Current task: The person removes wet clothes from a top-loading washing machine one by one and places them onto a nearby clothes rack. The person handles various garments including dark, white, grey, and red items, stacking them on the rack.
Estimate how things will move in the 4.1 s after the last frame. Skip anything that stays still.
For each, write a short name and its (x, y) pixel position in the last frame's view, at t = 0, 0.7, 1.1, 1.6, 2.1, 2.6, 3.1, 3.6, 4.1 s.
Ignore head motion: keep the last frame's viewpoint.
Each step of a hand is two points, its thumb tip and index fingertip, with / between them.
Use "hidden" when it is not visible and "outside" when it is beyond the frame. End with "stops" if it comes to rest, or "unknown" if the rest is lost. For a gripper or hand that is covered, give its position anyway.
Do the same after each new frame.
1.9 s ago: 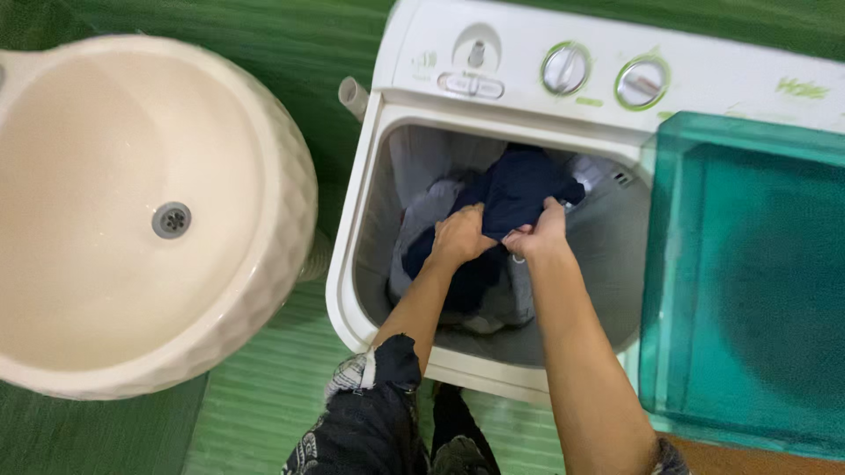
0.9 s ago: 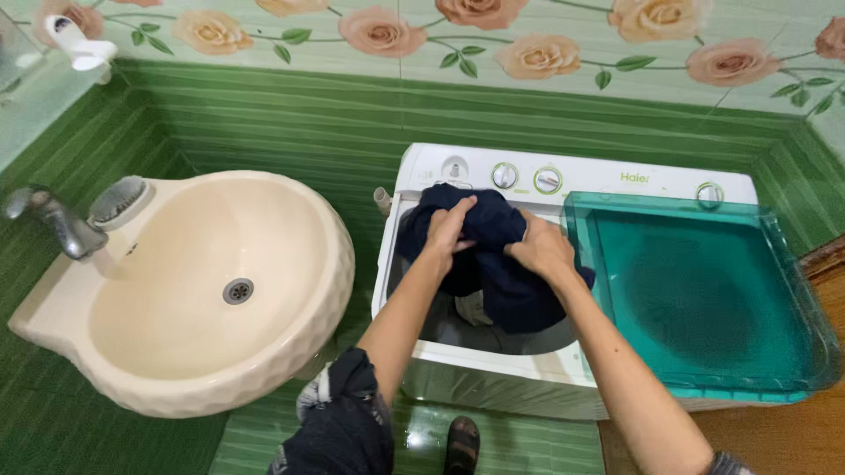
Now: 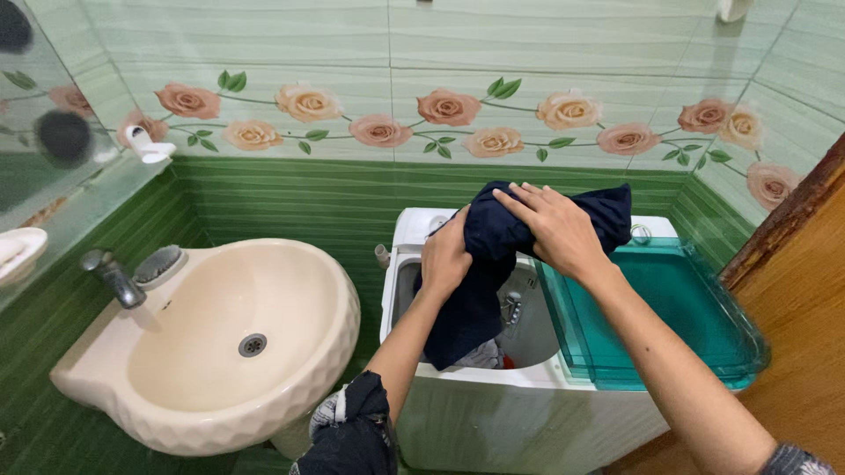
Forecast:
navy blue garment: (495, 237) (453, 242) (445, 316) outside hidden hidden hidden hidden hidden
left hand: (461, 249)/(468, 204) (418, 245)/(420, 200) (390, 324)/(385, 271) outside unknown
right hand: (539, 232)/(498, 190) (490, 234)/(474, 191) (479, 290)/(452, 254) (412, 470)/(353, 471) unknown

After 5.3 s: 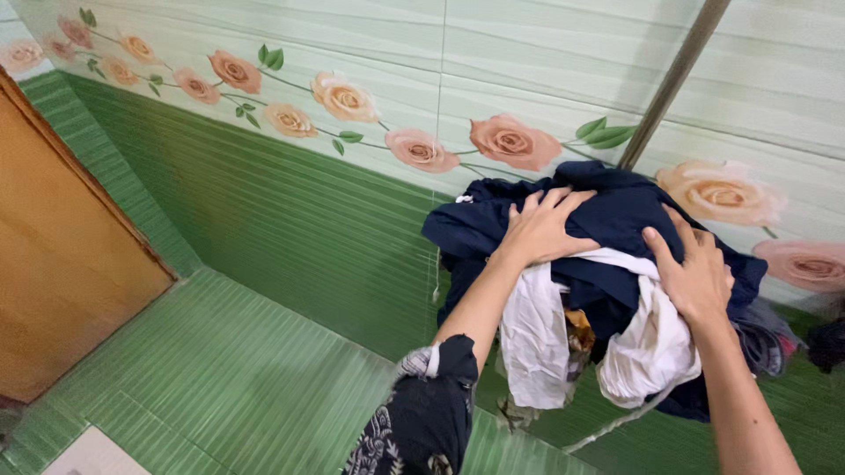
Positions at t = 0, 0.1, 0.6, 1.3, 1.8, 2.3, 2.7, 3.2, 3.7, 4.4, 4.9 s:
navy blue garment: (601, 224) (612, 223) (633, 236) (659, 245) (651, 244) (669, 242) (669, 242) (669, 242) (669, 242) hidden hidden
left hand: (594, 251)/(589, 191) (603, 254)/(596, 189) (639, 226)/(647, 189) (653, 253)/(645, 195) (624, 256)/(604, 203) (606, 325)/(630, 258) (654, 450)/(702, 391) outside unknown
right hand: (648, 237)/(669, 209) (651, 236)/(675, 205) (650, 218)/(660, 183) (663, 247)/(698, 209) (669, 262)/(716, 225) (708, 325)/(772, 289) (723, 450)/(812, 412) outside unknown

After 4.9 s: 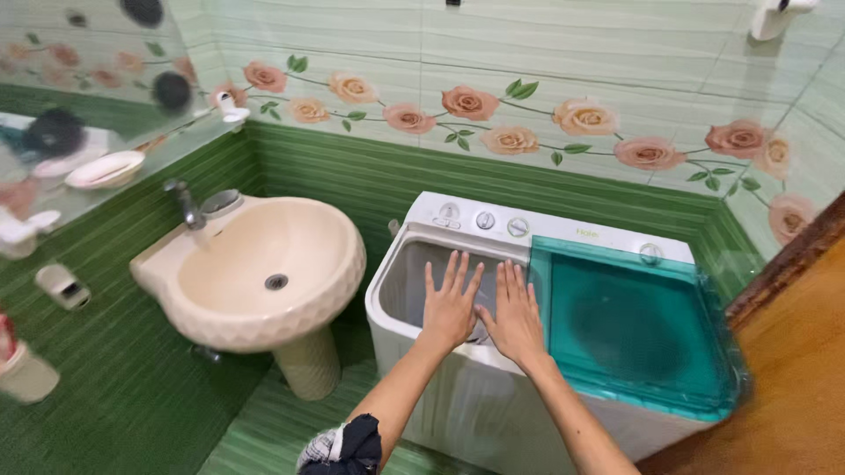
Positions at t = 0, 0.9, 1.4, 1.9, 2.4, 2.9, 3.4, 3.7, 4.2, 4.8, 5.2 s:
off-white garment: hidden (466, 315) (466, 315) (471, 328) (471, 328) (469, 335) (453, 306) (462, 282) (466, 235) (445, 237) (421, 239)
left hand: (476, 309)/(480, 264) (454, 304)/(459, 271) (446, 332)/(452, 308) (451, 343)/(452, 320) (448, 346)/(451, 322) (439, 342)/(447, 319) (450, 322)/(443, 295) (454, 264)/(454, 264) (452, 209)/(451, 208) (439, 251)/(440, 223) (397, 248)/(405, 222)
right hand: (479, 308)/(503, 265) (460, 295)/(480, 268) (454, 335)/(469, 317) (451, 354)/(464, 342) (456, 356)/(460, 355) (470, 346)/(467, 349) (462, 291)/(455, 290) (468, 264)/(470, 260) (469, 258)/(477, 238) (444, 241)/(445, 206) (455, 247)/(436, 217)

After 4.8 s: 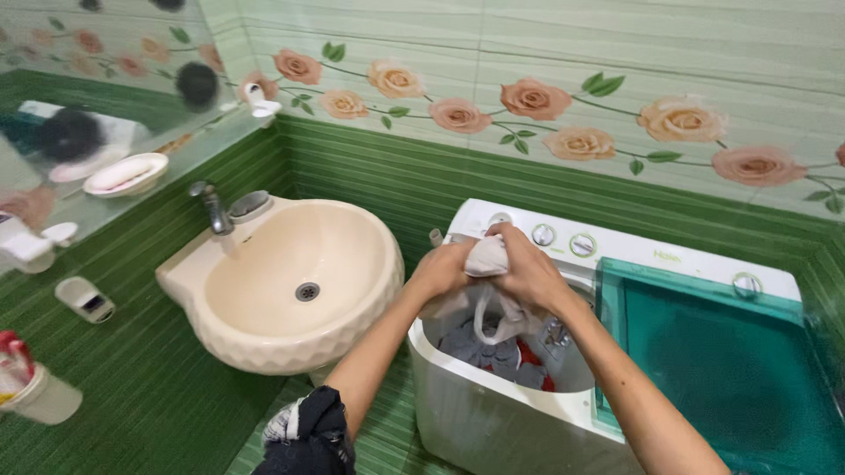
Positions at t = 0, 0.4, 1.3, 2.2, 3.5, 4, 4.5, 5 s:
off-white garment: (486, 264) (462, 273) outside hidden hidden hidden hidden hidden
left hand: (479, 282)/(480, 246) (429, 281)/(439, 249) outside unknown
right hand: (489, 277)/(491, 232) (503, 286)/(480, 249) (356, 445)/(292, 431) outside unknown

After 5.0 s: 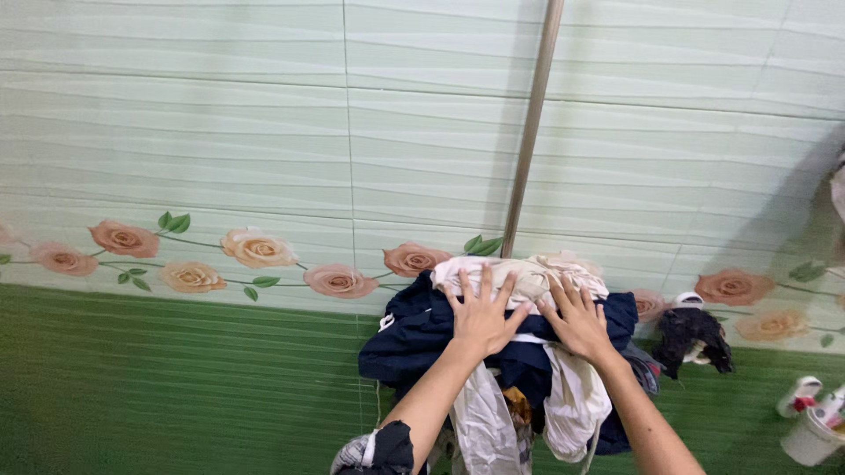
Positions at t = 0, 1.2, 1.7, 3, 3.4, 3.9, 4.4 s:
off-white garment: (520, 280) (433, 295) hidden hidden hidden hidden hidden
left hand: (528, 308)/(512, 270) outside outside outside outside outside outside
right hand: (540, 306)/(551, 274) outside outside unknown

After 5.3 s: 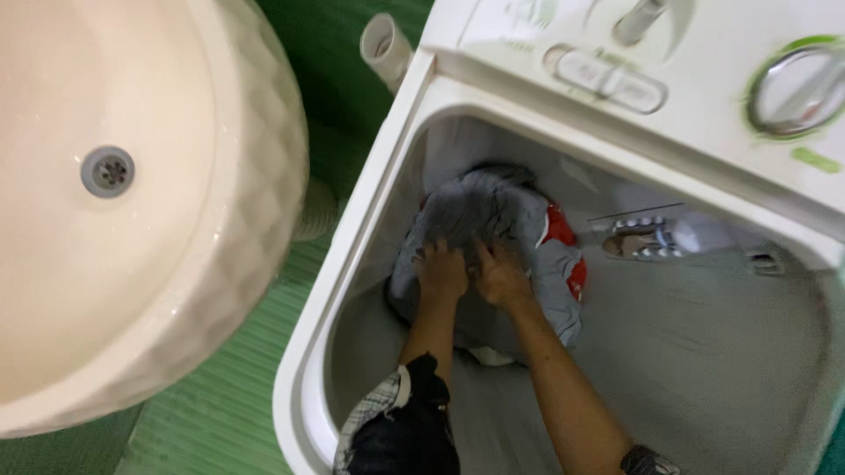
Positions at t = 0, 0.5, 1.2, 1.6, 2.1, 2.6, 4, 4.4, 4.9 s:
grey garment: (482, 251) (493, 238) (494, 264) (522, 270) (574, 366) outside hidden hidden hidden
left hand: (469, 273)/(455, 255) (458, 265)/(447, 254) (479, 292)/(475, 295) (506, 327)/(506, 241) (570, 292)/(557, 206) unknown
right hand: (473, 272)/(478, 237) (483, 270)/(477, 238) (504, 273)/(507, 273) (557, 251)/(550, 242) (716, 263)/(674, 209) (617, 386)/(839, 236) unknown

